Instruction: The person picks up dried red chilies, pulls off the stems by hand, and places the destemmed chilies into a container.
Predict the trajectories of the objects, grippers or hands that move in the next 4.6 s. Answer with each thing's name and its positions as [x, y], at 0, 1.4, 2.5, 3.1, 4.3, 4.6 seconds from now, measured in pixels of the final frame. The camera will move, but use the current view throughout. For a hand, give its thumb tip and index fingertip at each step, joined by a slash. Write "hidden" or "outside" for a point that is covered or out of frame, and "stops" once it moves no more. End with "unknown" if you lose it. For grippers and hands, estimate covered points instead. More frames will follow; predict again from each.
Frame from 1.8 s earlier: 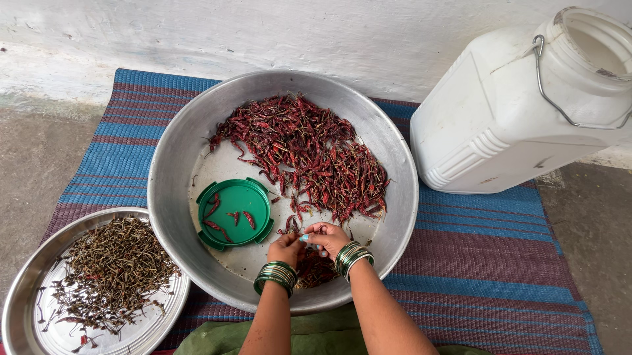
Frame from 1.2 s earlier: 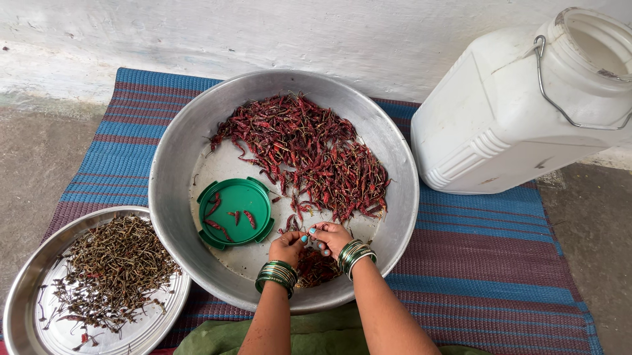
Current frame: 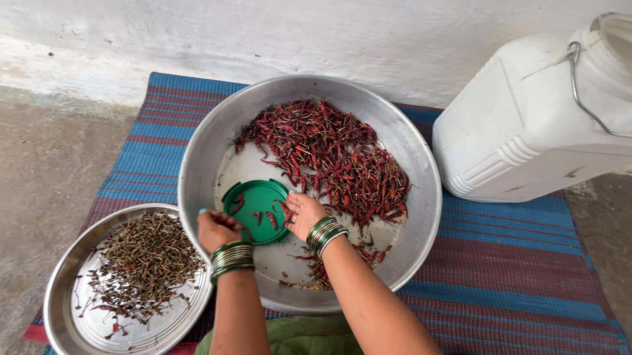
small bunch of dried red chilies: hidden hidden [315, 249] [309, 243] [310, 249] [287, 240]
left hand: [206, 212]/[215, 216] [320, 233]/[318, 234] [319, 233]/[324, 234] [312, 225]/[315, 230] [312, 233]/[313, 232] [323, 240]/[321, 243]
right hand: [294, 193]/[288, 199] [337, 232]/[334, 225] [335, 224]/[336, 222] [323, 225]/[320, 224] [336, 245]/[336, 240] [327, 244]/[325, 237]

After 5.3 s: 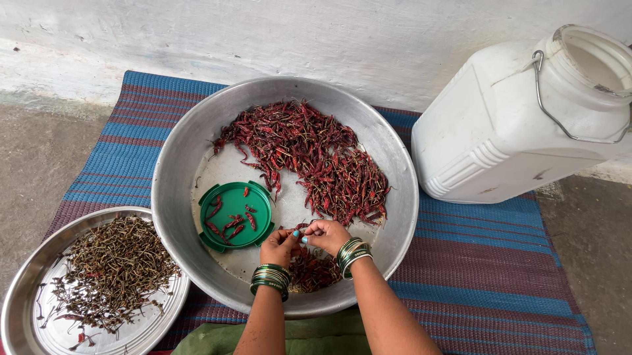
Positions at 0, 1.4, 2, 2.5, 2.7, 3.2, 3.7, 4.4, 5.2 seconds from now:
small bunch of dried red chilies: [298, 242] [269, 243] [292, 242] [290, 244] [289, 244] [286, 246] [297, 252] [305, 261] [298, 204]
left hand: [295, 233]/[295, 235] [261, 235]/[264, 233] [301, 240]/[301, 235] [308, 242]/[310, 241] [308, 240]/[312, 240] [279, 232]/[285, 232] [297, 236]/[296, 235] [310, 246]/[309, 250] [292, 200]/[291, 193]
right hand: [306, 240]/[306, 236] [336, 215]/[332, 210] [312, 229]/[308, 229] [314, 231]/[314, 233] [318, 229]/[317, 231] [316, 232]/[318, 228] [312, 239]/[314, 233] [322, 245]/[317, 243] [319, 220]/[314, 219]

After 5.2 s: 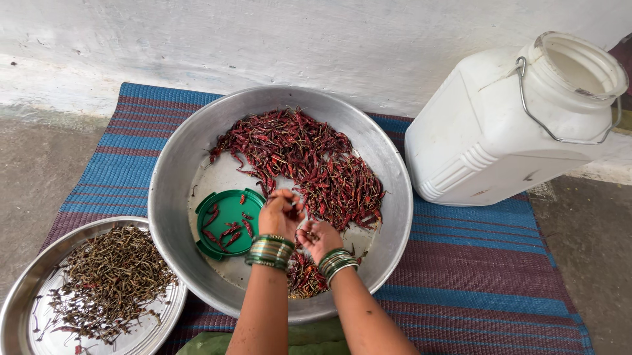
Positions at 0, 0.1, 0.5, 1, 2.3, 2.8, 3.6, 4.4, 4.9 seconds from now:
small bunch of dried red chilies: [293, 208] [290, 197] [246, 205] [227, 215] hidden hidden hidden hidden hidden
dried red chili: hidden hidden hidden hidden [305, 239] [312, 242] [483, 161] hidden hidden
left hand: [287, 204]/[286, 197] [287, 196]/[285, 186] [244, 203]/[237, 189] [219, 199]/[219, 201] [301, 239]/[300, 239] [305, 239]/[307, 238] [269, 239]/[273, 230] [294, 243]/[287, 236] [290, 241]/[290, 237]
right hand: [315, 224]/[310, 223] [297, 218]/[288, 218] [175, 261]/[167, 254] [275, 230]/[270, 225] [315, 241]/[311, 237] [319, 238]/[315, 236] [521, 137]/[506, 145] [319, 229]/[317, 226] [303, 243]/[296, 239]

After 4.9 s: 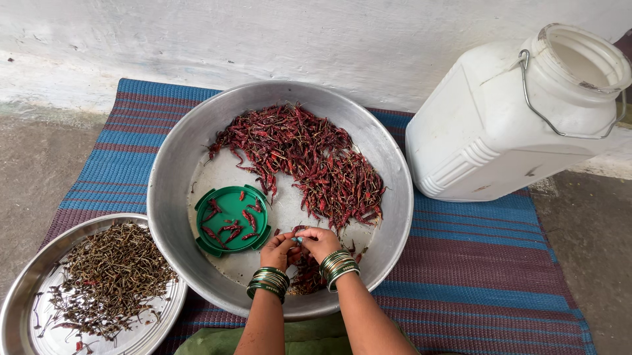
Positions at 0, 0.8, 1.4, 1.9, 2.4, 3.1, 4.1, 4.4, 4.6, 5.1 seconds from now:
left hand: [290, 238]/[290, 234] [303, 243]/[304, 245] [286, 239]/[292, 237] [309, 247]/[306, 247] [305, 245]/[305, 247] [279, 235]/[281, 233] [298, 240]/[299, 238] [303, 245]/[306, 242] [302, 238]/[304, 238] [283, 242]/[284, 238]
right hand: [303, 240]/[296, 236] [318, 243]/[315, 245] [324, 246]/[323, 244] [313, 246]/[313, 244] [319, 244]/[313, 241] [304, 263]/[310, 254] [308, 243]/[306, 242] [318, 245]/[314, 243] [316, 237]/[312, 237] [176, 253]/[172, 243]

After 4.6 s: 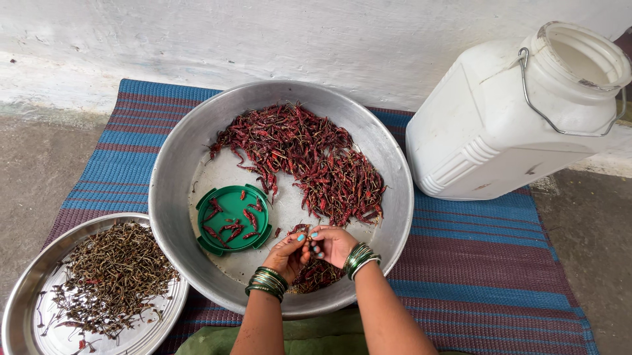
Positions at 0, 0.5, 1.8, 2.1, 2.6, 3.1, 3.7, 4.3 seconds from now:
small bunch of dried red chilies: [299, 253] [284, 253] [241, 225] stops
left hand: [302, 238]/[304, 238] [282, 242]/[283, 238] [302, 245]/[303, 245] [301, 245]/[300, 246] [296, 244]/[296, 243] [277, 244]/[278, 248] [284, 241]/[285, 245] [292, 245]/[286, 247]
right hand: [315, 237]/[311, 236] [176, 254]/[172, 243] [306, 232]/[306, 229] [310, 243]/[305, 237] [313, 233]/[305, 236] [298, 258]/[294, 249] [293, 250]/[292, 243] [301, 253]/[302, 249]

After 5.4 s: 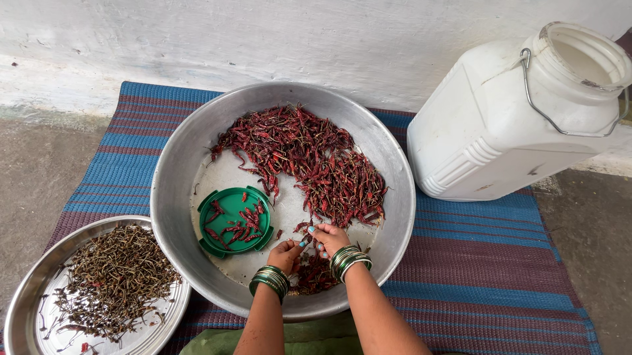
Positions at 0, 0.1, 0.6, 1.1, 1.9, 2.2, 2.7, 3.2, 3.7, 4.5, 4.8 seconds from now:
small bunch of dried red chilies: [315, 237] [315, 237] [313, 244] [314, 229] [305, 235] [327, 230] [325, 238] [321, 237] [317, 240] [326, 245] [332, 239]
left hand: [302, 243]/[299, 248] [302, 246]/[303, 248] [300, 242]/[303, 243] [274, 227]/[277, 227] [279, 239]/[284, 240] [299, 249]/[293, 244] [299, 249]/[296, 242] [302, 240]/[304, 244] [305, 238]/[305, 241] [308, 245]/[309, 247] [298, 236]/[305, 232]
right hand: [311, 229]/[310, 231] [311, 229]/[310, 230] [306, 234]/[308, 237] [317, 207]/[316, 215] [303, 243]/[305, 240] [332, 222]/[331, 218] [321, 244]/[320, 239] [315, 235]/[315, 235] [311, 247]/[311, 242] [318, 241]/[315, 240] [335, 226]/[332, 224]

